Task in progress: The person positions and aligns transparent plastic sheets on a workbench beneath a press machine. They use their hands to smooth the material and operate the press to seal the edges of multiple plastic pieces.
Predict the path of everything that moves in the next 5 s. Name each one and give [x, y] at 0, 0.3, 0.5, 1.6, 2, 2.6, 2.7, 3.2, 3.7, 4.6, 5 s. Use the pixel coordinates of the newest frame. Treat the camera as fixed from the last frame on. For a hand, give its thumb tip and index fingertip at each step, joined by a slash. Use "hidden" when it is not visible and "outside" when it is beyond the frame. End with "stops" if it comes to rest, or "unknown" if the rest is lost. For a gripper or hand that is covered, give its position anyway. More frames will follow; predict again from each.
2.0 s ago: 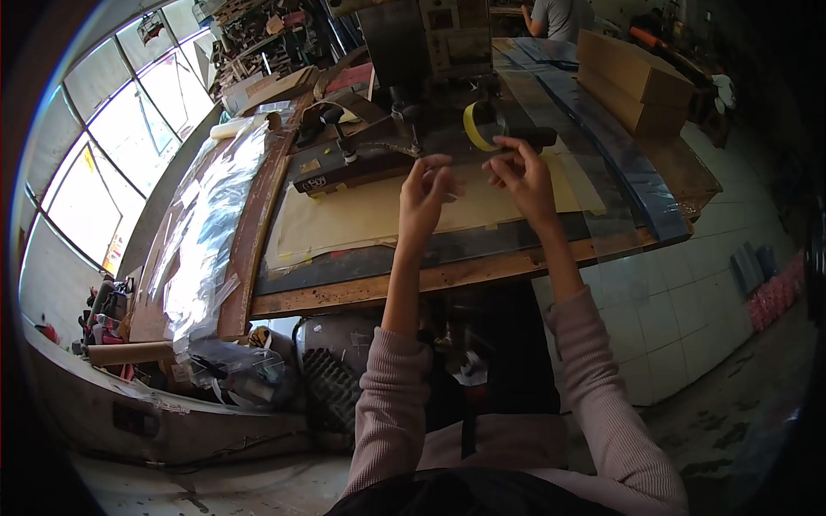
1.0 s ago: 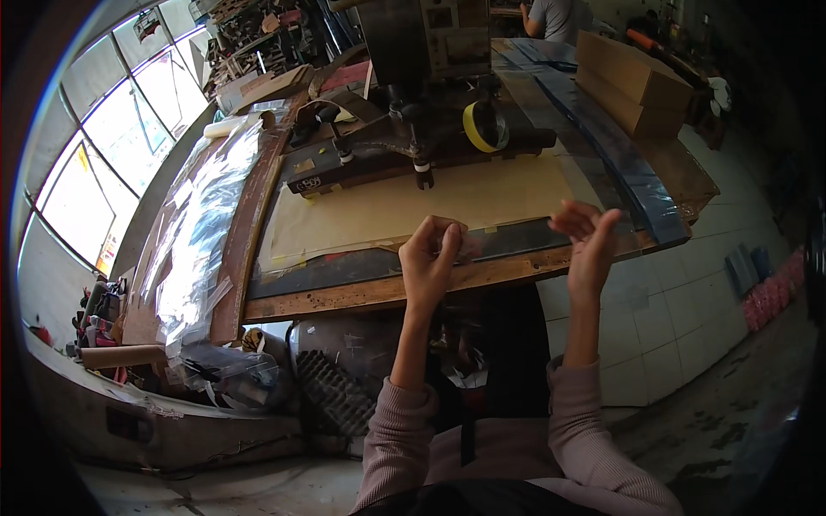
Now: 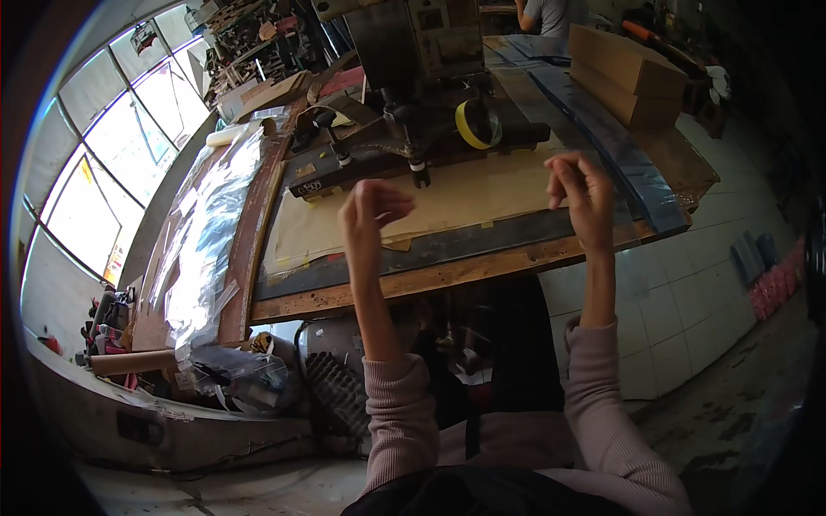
transparent plastic sheet: [475, 219] [483, 222] [483, 227] [488, 225] [491, 224] [494, 221] [492, 218] [493, 225] [491, 219] stops
left hand: [371, 178]/[396, 179] [460, 193]/[461, 184] [454, 197]/[455, 189] [455, 197]/[458, 184] [480, 195]/[477, 194] [466, 197]/[482, 190] [457, 193]/[469, 178] [496, 228]/[477, 199] [484, 198]/[470, 180] [476, 196]/[459, 181] [473, 195]/[459, 178]
right hand: [545, 162]/[535, 169] [506, 183]/[496, 181] [508, 189]/[498, 191] [507, 192]/[505, 188] [508, 198]/[507, 192] [516, 186]/[515, 188] [516, 181]/[515, 183] [504, 195]/[509, 181] [492, 196]/[493, 177] [485, 188]/[486, 173] [484, 192]/[486, 174]

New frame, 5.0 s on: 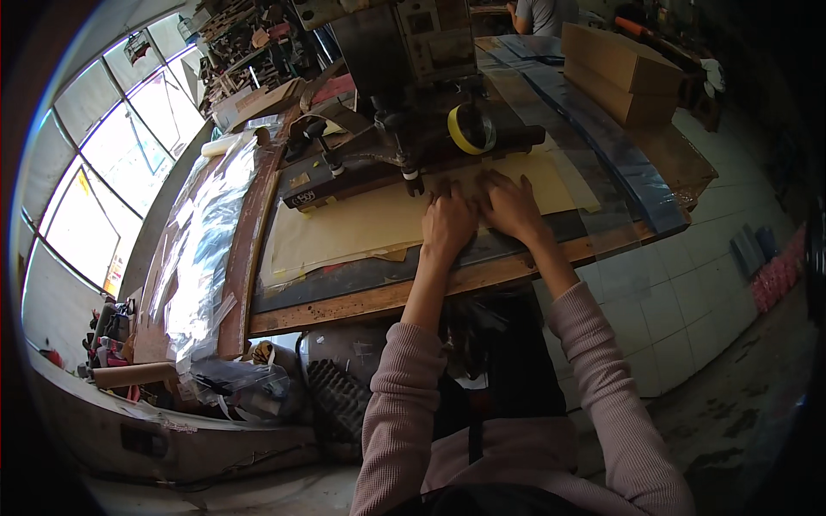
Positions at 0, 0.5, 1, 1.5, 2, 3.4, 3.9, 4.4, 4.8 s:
transparent plastic sheet: [484, 222] [481, 218] [482, 219] [483, 220] [486, 222] [489, 212] [488, 210] [488, 206] [486, 202]
right hand: [480, 198]/[482, 179] [478, 197]/[491, 168] [477, 200]/[487, 171] [478, 200]/[483, 176] [486, 206]/[490, 183] [492, 194]/[495, 174] [492, 192]/[495, 167] [490, 195]/[487, 169] [486, 194]/[483, 166]

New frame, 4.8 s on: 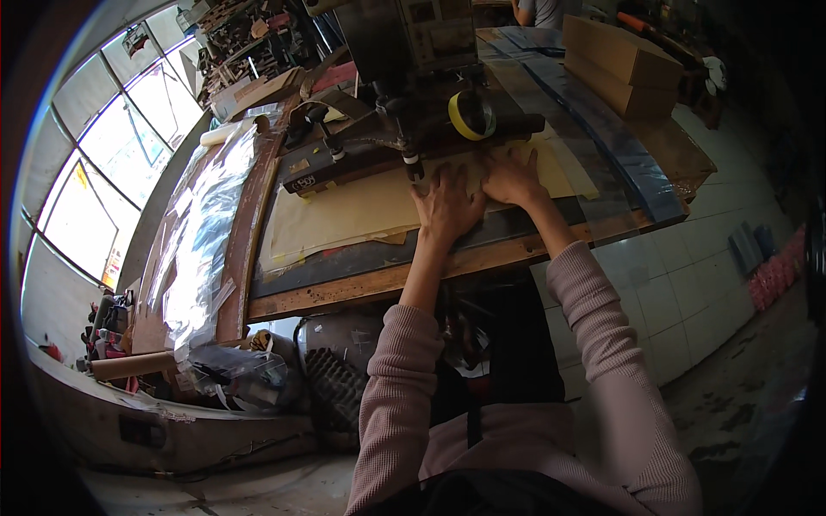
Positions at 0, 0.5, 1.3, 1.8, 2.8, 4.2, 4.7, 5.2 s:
left hand: [478, 193]/[461, 164] [476, 192]/[460, 162] [486, 193]/[461, 165] [477, 189]/[459, 164] [470, 183]/[459, 163] [464, 178]/[454, 158] [478, 189]/[456, 163] [477, 190]/[457, 166]

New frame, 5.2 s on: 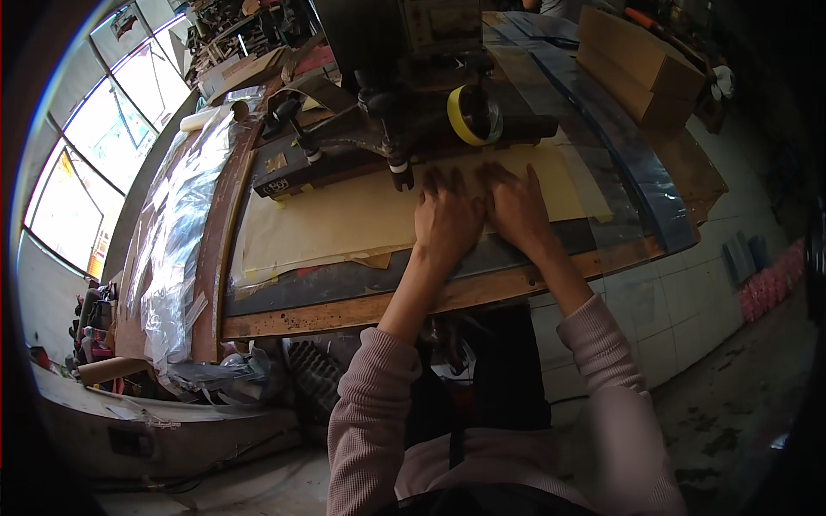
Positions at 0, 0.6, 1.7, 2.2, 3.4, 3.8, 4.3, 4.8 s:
transparent plastic sheet: [485, 210] [487, 213] [483, 211] [486, 210] [469, 224] stops
left hand: [474, 200]/[454, 170] [473, 200]/[457, 178] [471, 196]/[455, 171] [474, 194]/[455, 166] [461, 292]/[463, 270] [460, 302]/[463, 278] [460, 301]/[464, 277] unknown
right hand: [486, 195]/[482, 172] [485, 194]/[484, 171] [487, 189]/[483, 163] [490, 186]/[484, 161] [496, 280]/[497, 257] stops

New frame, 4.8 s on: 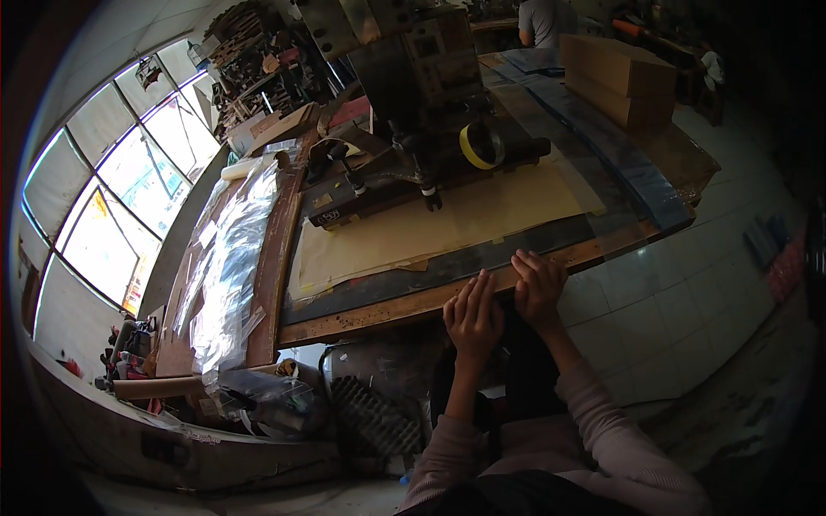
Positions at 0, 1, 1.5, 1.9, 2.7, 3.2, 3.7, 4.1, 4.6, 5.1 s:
transparent plastic sheet: [488, 232] [488, 232] [493, 254] [512, 348] [526, 339] [526, 349] [523, 359] [519, 351] [518, 351] [487, 259]
right hand: [518, 279]/[516, 258] [518, 280]/[516, 258] [516, 282]/[513, 264] [536, 382]/[535, 365] [580, 314]/[572, 316] [585, 317]/[583, 322] [583, 323]/[583, 329] [572, 321]/[576, 317] [570, 320]/[570, 309] [477, 280]/[490, 237]

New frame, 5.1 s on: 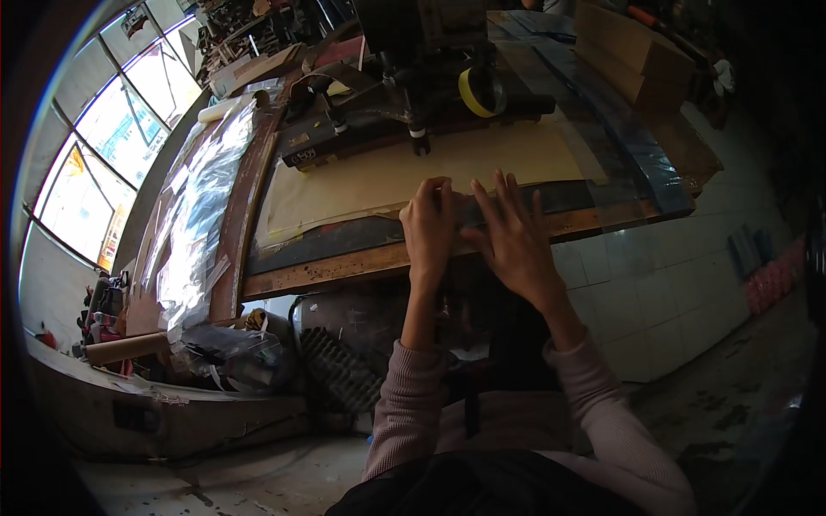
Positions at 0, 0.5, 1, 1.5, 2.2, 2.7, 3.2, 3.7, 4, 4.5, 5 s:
transparent plastic sheet: [475, 214] [466, 185] [466, 186] [466, 181] stops
left hand: [441, 186]/[436, 181] [428, 215]/[417, 198] [456, 227]/[450, 203] [452, 228]/[445, 206] [449, 228]/[444, 207] unknown
right hand: [463, 236]/[480, 190] [452, 178]/[474, 150] [449, 183]/[473, 153] [451, 182]/[471, 146] [445, 173]/[469, 138] [445, 174]/[469, 143] unknown

